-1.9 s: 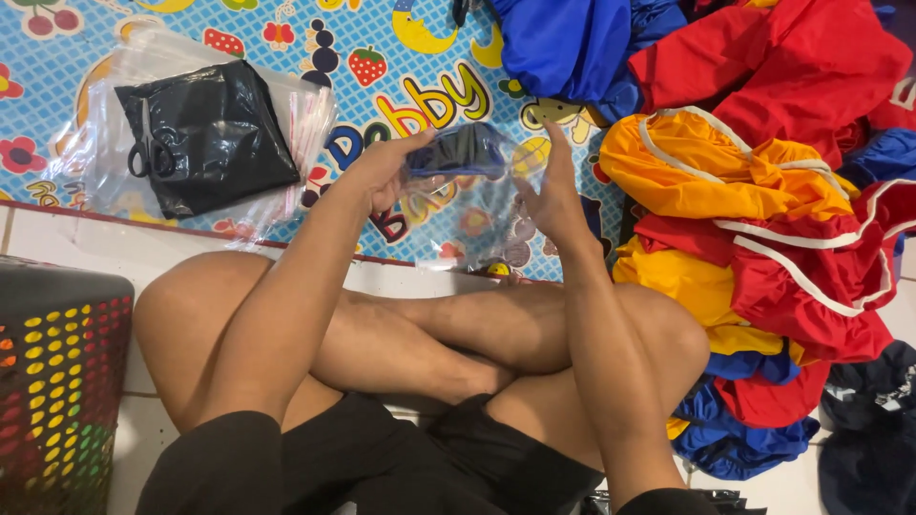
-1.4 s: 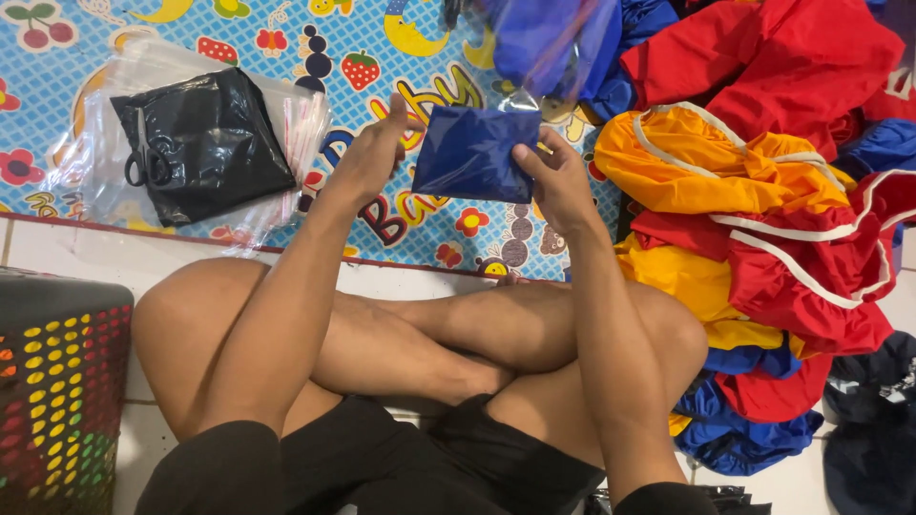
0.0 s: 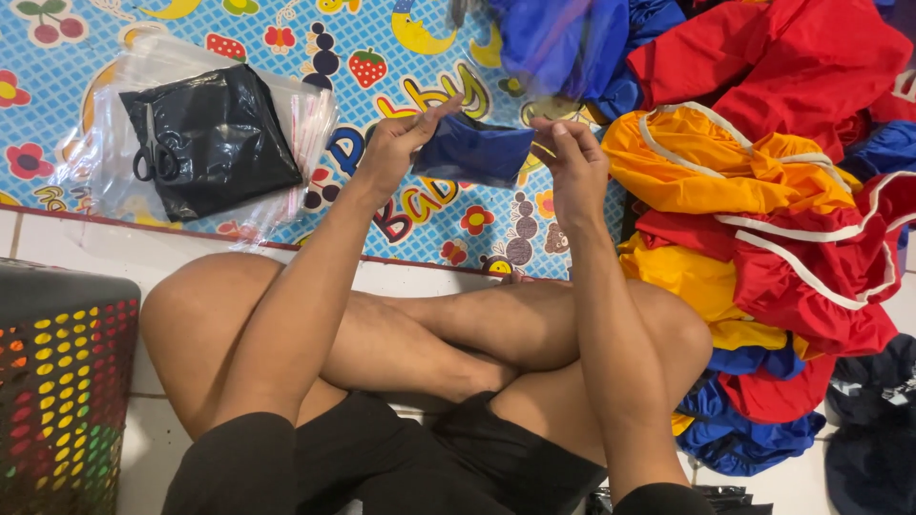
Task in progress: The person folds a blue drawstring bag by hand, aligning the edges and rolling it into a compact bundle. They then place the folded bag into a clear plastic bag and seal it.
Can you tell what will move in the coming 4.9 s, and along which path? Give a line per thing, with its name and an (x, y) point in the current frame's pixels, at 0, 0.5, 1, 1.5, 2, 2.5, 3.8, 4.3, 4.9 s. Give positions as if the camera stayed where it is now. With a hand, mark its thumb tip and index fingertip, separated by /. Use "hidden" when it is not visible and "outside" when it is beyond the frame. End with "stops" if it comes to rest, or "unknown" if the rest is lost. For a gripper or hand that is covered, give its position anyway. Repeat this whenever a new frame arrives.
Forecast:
folded blue bag in clear plastic bag: (474, 149) (478, 152) (482, 141) (475, 143) (466, 165) (466, 167) (456, 169) (461, 169) (459, 160)
left hand: (440, 100)/(466, 114) (440, 111)/(455, 110) (439, 114)/(447, 121) (425, 96)/(433, 105) (421, 143)/(416, 168) (435, 153)/(437, 164) (481, 181)/(480, 149) (468, 175)/(476, 149) (462, 167)/(459, 130)
right hand: (560, 126)/(551, 128) (559, 130)/(551, 127) (559, 141)/(555, 138) (551, 137)/(550, 134) (511, 178)/(516, 184) (520, 163)/(518, 162) (520, 139)/(534, 128) (477, 156)/(483, 135) (473, 165)/(483, 130)

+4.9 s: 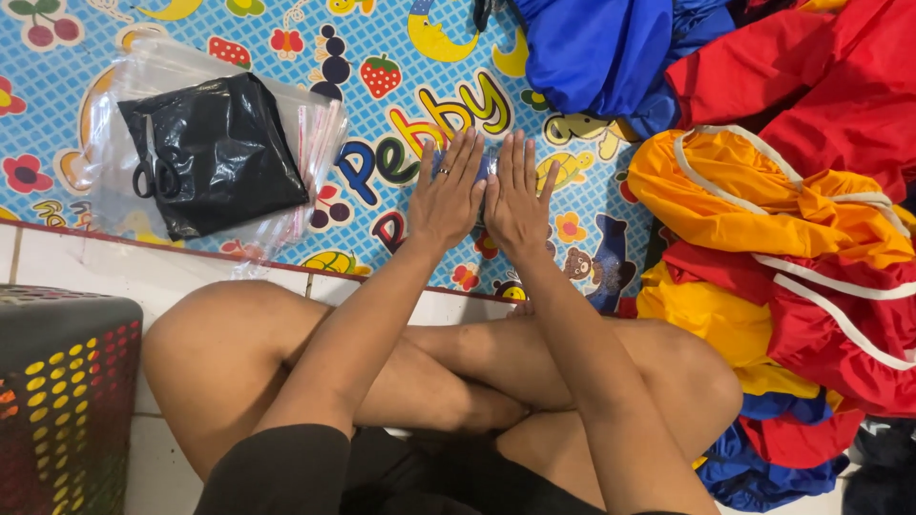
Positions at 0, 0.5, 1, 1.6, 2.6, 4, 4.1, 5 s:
folded blue bag in clear plastic bag: (479, 172) (479, 174) (480, 172) (480, 170) (484, 181) stops
left hand: (482, 180)/(481, 139) (482, 181)/(481, 140) (481, 179)/(480, 138) (480, 176)/(480, 135) (434, 185)/(429, 182) (447, 116)/(465, 123) (450, 117)/(465, 124) (467, 138)/(477, 141)
right hand: (494, 177)/(507, 139) (494, 178)/(507, 141) (493, 176)/(507, 138) (493, 172)/(505, 136) (530, 197)/(542, 190) (588, 139)/(553, 138) (553, 154)/(519, 149) (561, 153)/(528, 153)

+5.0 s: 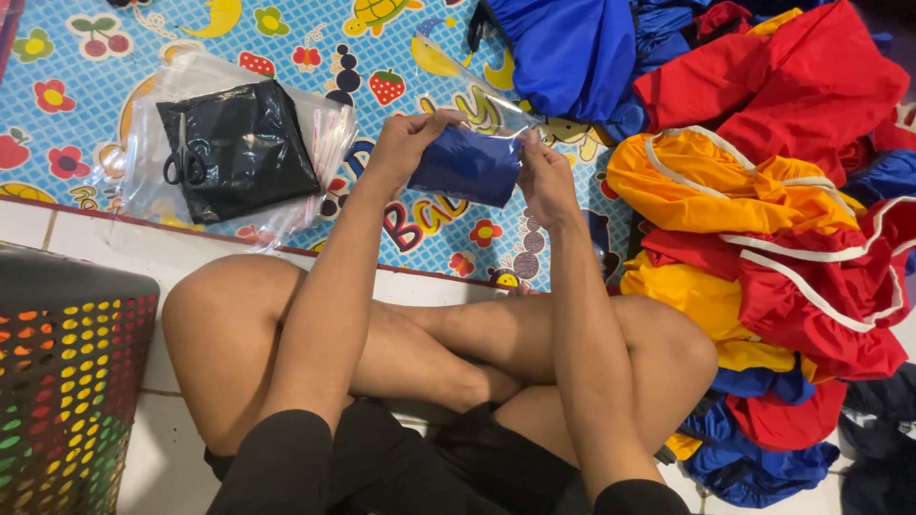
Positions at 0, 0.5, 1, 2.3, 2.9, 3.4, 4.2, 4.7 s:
folded blue bag in clear plastic bag: (467, 163) (469, 148) (475, 116) (449, 173) (455, 179) (465, 178) stops
left hand: (452, 115)/(461, 123) (426, 101)/(437, 110) (425, 101)/(433, 93) (411, 134)/(407, 136) (414, 136)/(410, 140) (479, 171)/(476, 160) (469, 170)/(477, 146) (471, 174)/(478, 146)
right hand: (533, 134)/(506, 138) (535, 132)/(513, 132) (554, 119)/(536, 119) (504, 149)/(500, 161) (506, 155)/(502, 167) (510, 158)/(505, 163) (486, 174)/(493, 149) (485, 177)/(497, 149)

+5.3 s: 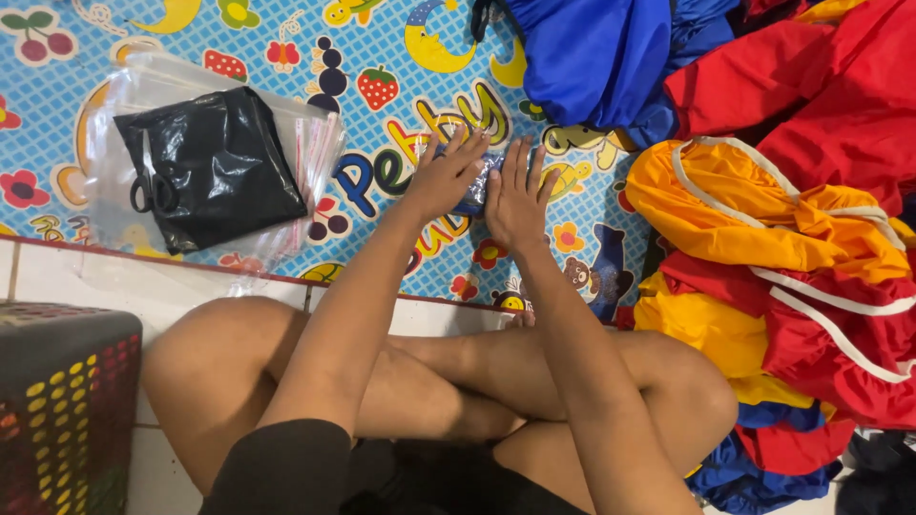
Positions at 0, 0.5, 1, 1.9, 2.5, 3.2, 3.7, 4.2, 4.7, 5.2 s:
folded blue bag in clear plastic bag: (474, 182) (465, 188) (470, 181) (473, 177) (459, 212) (461, 206) (458, 211) (458, 224) stops
left hand: (483, 161)/(492, 139) (433, 130)/(448, 121) (472, 178)/(476, 141) (472, 174)/(472, 141) (453, 199)/(452, 170) (458, 205)/(453, 162) (457, 204)/(452, 164) (381, 269)/(390, 255) (405, 315)/(382, 298) (422, 375)/(391, 370)
right hand: (495, 173)/(514, 144) (518, 164)/(532, 130) (478, 177)/(493, 141) (475, 174)/(492, 140) (482, 205)/(497, 171) (476, 203)/(497, 166) (477, 200)/(499, 166) (515, 247)/(522, 247) (490, 327)/(508, 308) (495, 367)/(509, 364)

